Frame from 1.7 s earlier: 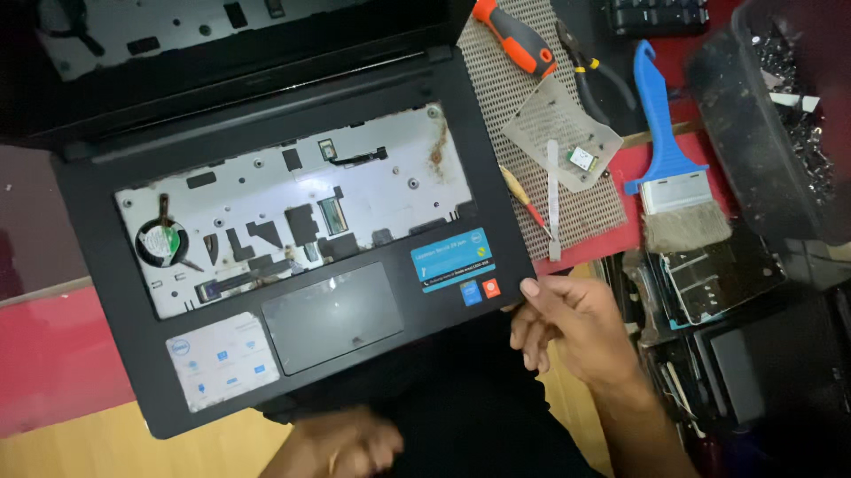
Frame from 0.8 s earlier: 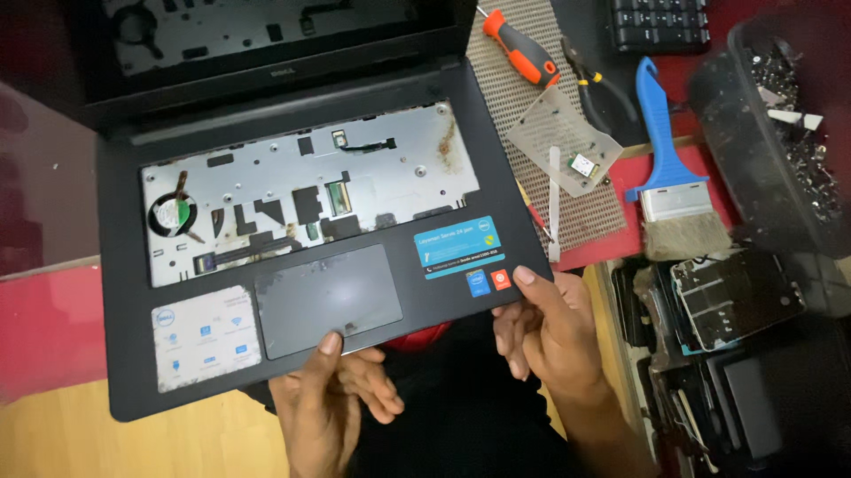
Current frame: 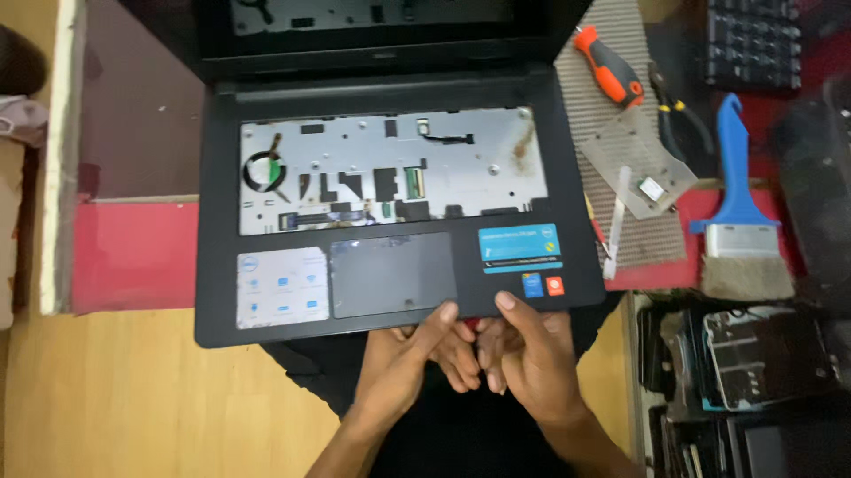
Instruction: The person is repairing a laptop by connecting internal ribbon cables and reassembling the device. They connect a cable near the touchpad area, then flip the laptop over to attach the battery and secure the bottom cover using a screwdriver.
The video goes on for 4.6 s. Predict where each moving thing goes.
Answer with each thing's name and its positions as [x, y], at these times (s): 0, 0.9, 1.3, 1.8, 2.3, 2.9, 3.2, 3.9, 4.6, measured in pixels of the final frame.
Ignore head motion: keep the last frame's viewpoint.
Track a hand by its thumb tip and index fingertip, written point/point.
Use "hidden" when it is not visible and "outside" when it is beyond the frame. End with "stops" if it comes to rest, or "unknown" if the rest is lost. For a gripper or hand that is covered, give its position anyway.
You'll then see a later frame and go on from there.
black Dell laptop: [390, 179] [388, 173] [382, 178] [382, 175] [368, 176] [370, 172] [357, 180] [367, 176] [350, 178]
left hand: [458, 311]/[472, 343] [308, 317]/[350, 360] [366, 316]/[394, 361] [322, 327]/[374, 365] [232, 321]/[259, 369] [294, 312]/[315, 363] [318, 316]/[328, 373] [304, 314]/[344, 362] [315, 305]/[214, 236]
right hand: [500, 304]/[480, 343] [445, 311]/[431, 354] [419, 331]/[395, 369] [420, 318]/[411, 355] [427, 306]/[399, 345] [398, 311]/[373, 351] [377, 320]/[364, 354] [376, 337]/[353, 369] [218, 192]/[178, 140]

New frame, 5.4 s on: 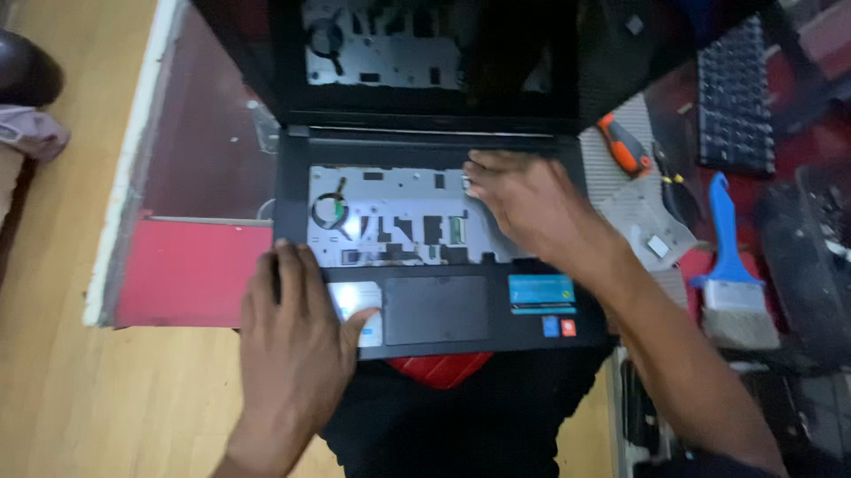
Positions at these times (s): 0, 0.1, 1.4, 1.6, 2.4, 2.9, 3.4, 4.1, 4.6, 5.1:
black Dell laptop: [436, 219] [432, 221] [460, 213] [465, 210] [471, 212] [523, 216] [462, 239] [457, 241] [479, 144] [466, 35]
left hand: [380, 312]/[303, 252] [383, 293]/[321, 255] [579, 282]/[585, 186] [579, 245]/[573, 199] [520, 156]/[510, 120] [451, 85]/[478, 101] [481, 345]/[487, 320] [339, 349]/[363, 306] [286, 190]/[193, 98] outside
right hand: [472, 198]/[464, 174] [479, 200]/[466, 171] [588, 344]/[595, 302] [600, 334]/[596, 303] [594, 333]/[594, 309] [608, 335]/[599, 311] [572, 349]/[655, 330] [592, 331]/[583, 312] [671, 173]/[776, 118] outside

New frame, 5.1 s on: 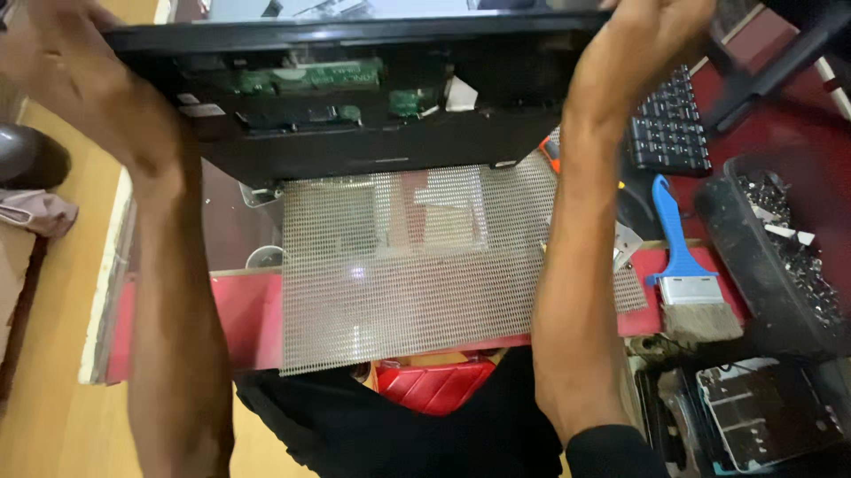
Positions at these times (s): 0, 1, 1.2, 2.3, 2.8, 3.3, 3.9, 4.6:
black Dell laptop: [366, 93] [375, 96] [377, 99] [373, 201] [371, 298] [369, 298] [369, 299] [379, 299]
left hand: [43, 0]/[91, 62] [144, 107]/[196, 109] [169, 113]/[210, 143] [189, 220]/[162, 285] [207, 319]/[210, 379] [221, 332]/[204, 377] [393, 379]/[405, 359] [504, 364]/[511, 332]
right hand: outside/[627, 32] [636, 26]/[655, 2] [591, 56]/[563, 92] [554, 145]/[579, 157] [502, 262]/[528, 274] [485, 313]/[514, 278] [440, 372]/[425, 356] [548, 351]/[537, 343]

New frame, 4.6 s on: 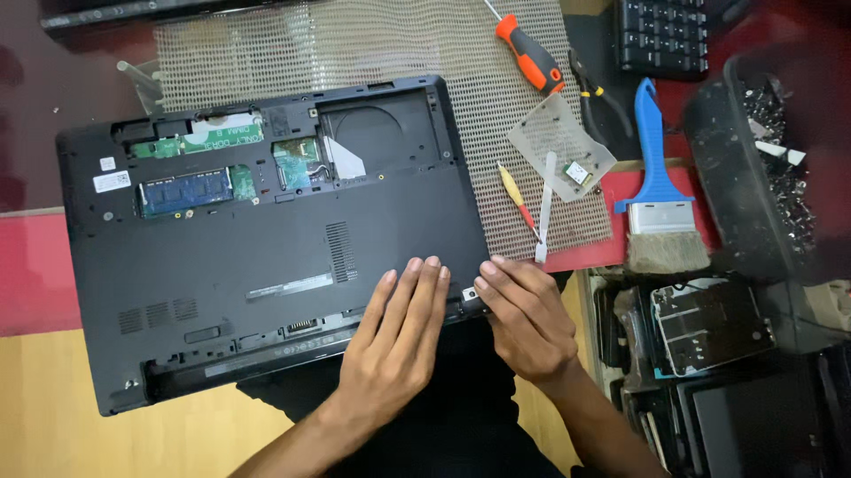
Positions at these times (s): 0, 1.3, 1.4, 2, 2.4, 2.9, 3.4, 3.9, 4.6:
black Dell laptop: [277, 242] [287, 236] [285, 237] [298, 238] [309, 234] [314, 233] [313, 232] [322, 229] [282, 234]
left hand: [435, 316]/[446, 277] [470, 335]/[468, 308] [472, 335]/[481, 331] [462, 321]/[472, 288] [487, 336]/[497, 298] [488, 328]/[498, 299] [488, 336]/[499, 303] [487, 334]/[497, 297] [492, 356]/[496, 297]
right hand: [491, 297]/[478, 288] [494, 321]/[504, 288] [494, 320]/[491, 285] [488, 336]/[495, 295] [499, 333]/[496, 290] [507, 325]/[494, 292] [502, 327]/[497, 301] [528, 327]/[499, 293] [511, 333]/[506, 282]

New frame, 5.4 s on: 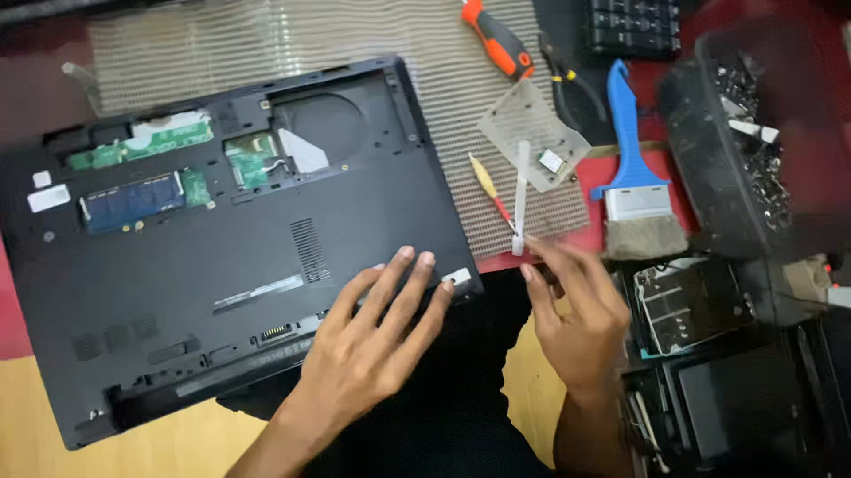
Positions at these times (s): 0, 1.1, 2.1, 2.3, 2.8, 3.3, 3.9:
black Dell laptop: [242, 246] [250, 238] [254, 238] [256, 237] [258, 237] [253, 239] [251, 239]
small yellow and red screwdriver: [492, 193] [547, 336] [505, 346] [506, 345] [497, 337] [515, 343] [521, 336]
left hand: [441, 313]/[447, 294] [463, 315]/[478, 312] [443, 303]/[438, 284] [445, 303]/[446, 292] [445, 304]/[476, 315] [469, 310]/[483, 305] [465, 308]/[465, 306]
right hand: [523, 273]/[526, 249] [538, 341]/[538, 341] [503, 347]/[485, 339] [498, 346]/[482, 334] [484, 352]/[479, 334] [506, 344]/[501, 327] [503, 333]/[495, 318]

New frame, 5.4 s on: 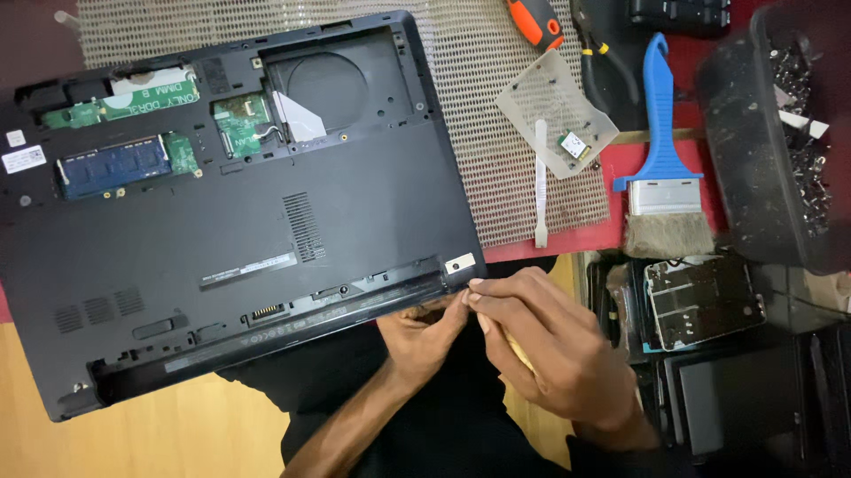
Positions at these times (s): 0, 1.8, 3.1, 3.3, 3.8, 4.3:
small yellow and red screwdriver: [508, 339] [358, 474] [512, 151] [493, 112] [472, 123] [483, 96]
left hand: [473, 297]/[467, 304] outside [79, 384]/[94, 389] [396, 330]/[333, 253] [366, 247]/[386, 211] [376, 264]/[393, 227]
right hand: [477, 318]/[471, 309] [320, 466]/[367, 459] [515, 174]/[511, 161] [485, 155]/[482, 119] [482, 163]/[458, 140] [507, 143]/[485, 129]

